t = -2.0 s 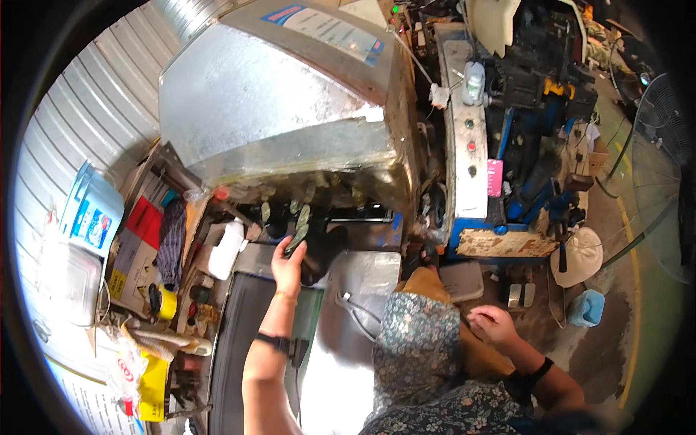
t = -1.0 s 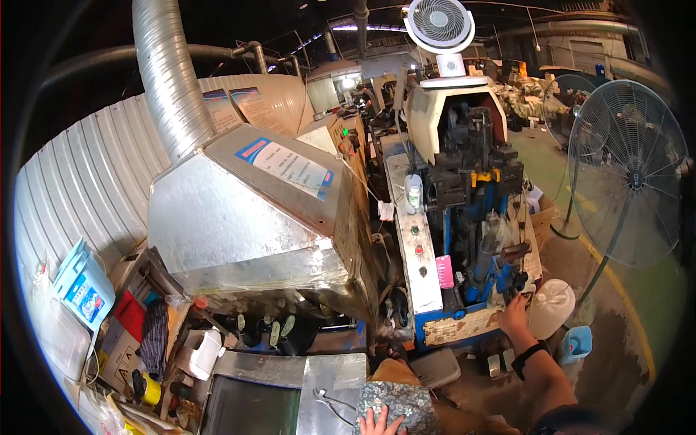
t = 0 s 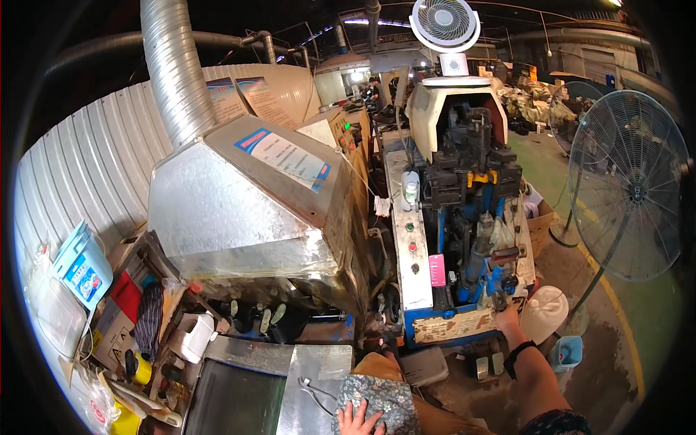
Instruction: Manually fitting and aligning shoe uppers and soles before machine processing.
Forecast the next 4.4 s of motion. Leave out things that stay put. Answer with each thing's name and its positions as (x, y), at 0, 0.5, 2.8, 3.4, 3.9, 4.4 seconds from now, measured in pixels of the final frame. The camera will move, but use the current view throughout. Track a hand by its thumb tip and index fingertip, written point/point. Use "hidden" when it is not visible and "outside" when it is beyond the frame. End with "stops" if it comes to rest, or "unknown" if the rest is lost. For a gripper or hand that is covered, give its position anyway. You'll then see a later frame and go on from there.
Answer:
left hand: (381, 426)/(376, 417) (382, 426)/(377, 418) outside outside/(394, 430) stops

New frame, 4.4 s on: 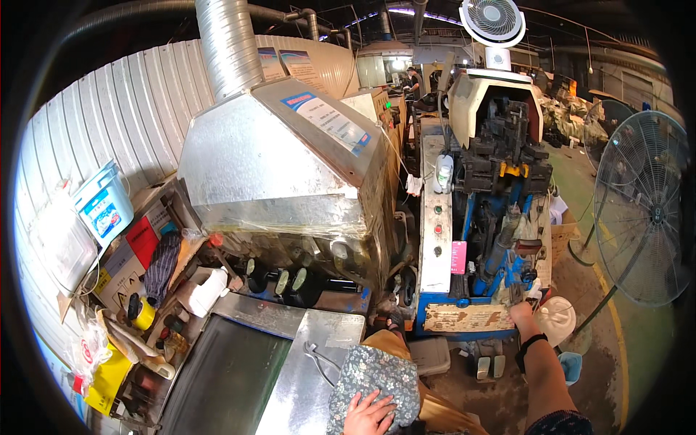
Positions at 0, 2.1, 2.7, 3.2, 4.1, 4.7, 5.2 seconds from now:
black shoe on a last: hidden (216, 430) (346, 407) (361, 379) (362, 404) (358, 396) (372, 397)
left hand: (391, 416)/(391, 410) outside (369, 399)/(347, 365) (385, 389)/(357, 353) (384, 393)/(360, 362) (379, 384)/(360, 363) (375, 379)/(361, 359)
right hand: (509, 309)/(509, 316) (436, 347)/(434, 339) (363, 390)/(362, 369) (375, 376)/(372, 361) (379, 391)/(375, 367) (401, 380)/(395, 385) (403, 400)/(397, 379)

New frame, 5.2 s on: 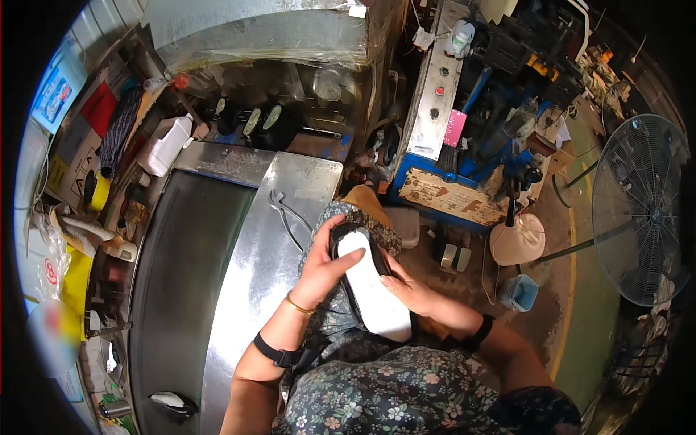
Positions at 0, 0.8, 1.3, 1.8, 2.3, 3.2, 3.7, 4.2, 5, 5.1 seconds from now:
black shoe on a last: (371, 283) (349, 275) (353, 283) (353, 278) (403, 292) (303, 128) stops
black shoe on a last: (174, 406) (174, 406) (174, 406) (174, 406) (174, 406) (174, 406) (158, 363) (184, 329) hidden hidden
left hand: (353, 245)/(339, 216) (317, 258)/(319, 241) (352, 230)/(358, 217) (355, 224)/(359, 213) (315, 223)/(305, 213) (311, 237)/(297, 221) (181, 354)/(162, 362) (193, 346)/(199, 341) (342, 277)/(308, 223) (347, 267)/(306, 223)
right hand: (382, 278)/(377, 248) (357, 273)/(370, 241) (359, 223)/(341, 218) (363, 225)/(351, 210) (471, 311)/(462, 284) (309, 203)/(306, 193) (348, 265)/(338, 258) (317, 262)/(308, 241) (328, 254)/(315, 231) (325, 258)/(313, 232)

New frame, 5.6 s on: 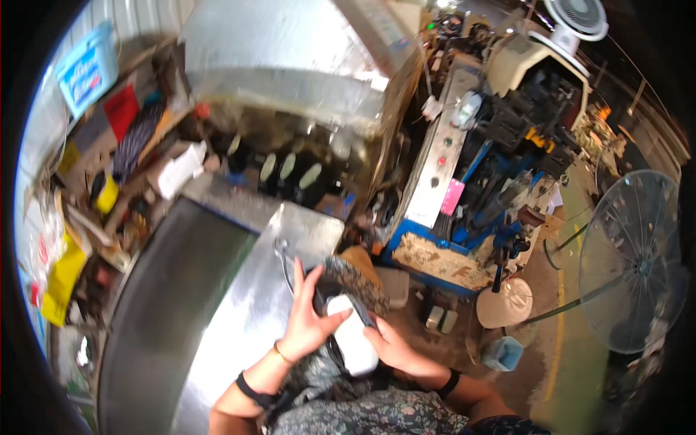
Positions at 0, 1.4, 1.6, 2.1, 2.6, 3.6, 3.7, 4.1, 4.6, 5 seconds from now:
black shoe on a last: (349, 333) (332, 325) (334, 332) (339, 340) (340, 330) (216, 179) (226, 167) (244, 161) stops
left hand: (347, 314)/(321, 268) (316, 308)/(303, 295) (308, 322)/(304, 306) (341, 288)/(343, 280) (349, 289)/(351, 277) (210, 181)/(195, 168) (227, 171)/(210, 160) (244, 179)/(232, 170) (265, 323)/(260, 305) (268, 338)/(267, 323)
right hand: (362, 329)/(357, 312) (341, 330)/(356, 302) (348, 333)/(361, 303) (366, 274)/(352, 264) (357, 286)/(340, 278) (311, 309)/(305, 303) (311, 315)/(303, 304) (313, 326)/(304, 313) (304, 310)/(300, 304) (341, 311)/(334, 304)

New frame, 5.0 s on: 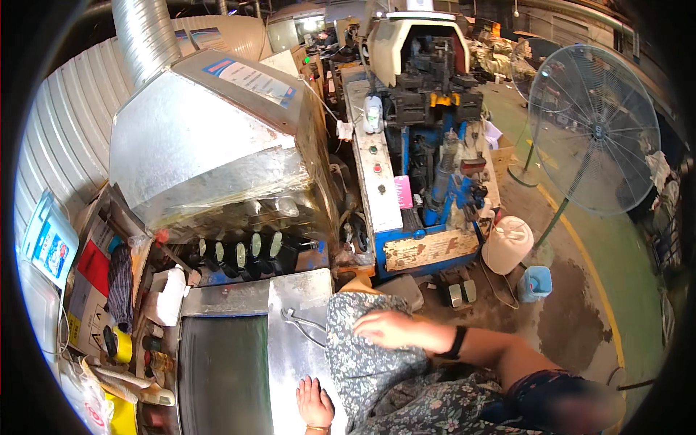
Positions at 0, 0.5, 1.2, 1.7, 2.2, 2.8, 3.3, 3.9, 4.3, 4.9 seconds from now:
right hand: (366, 335)/(357, 333) (463, 286)/(460, 282) (467, 247)/(485, 231) (467, 242)/(475, 241) (471, 234)/(478, 231) (474, 231)/(476, 227) (478, 233)/(480, 229) stops

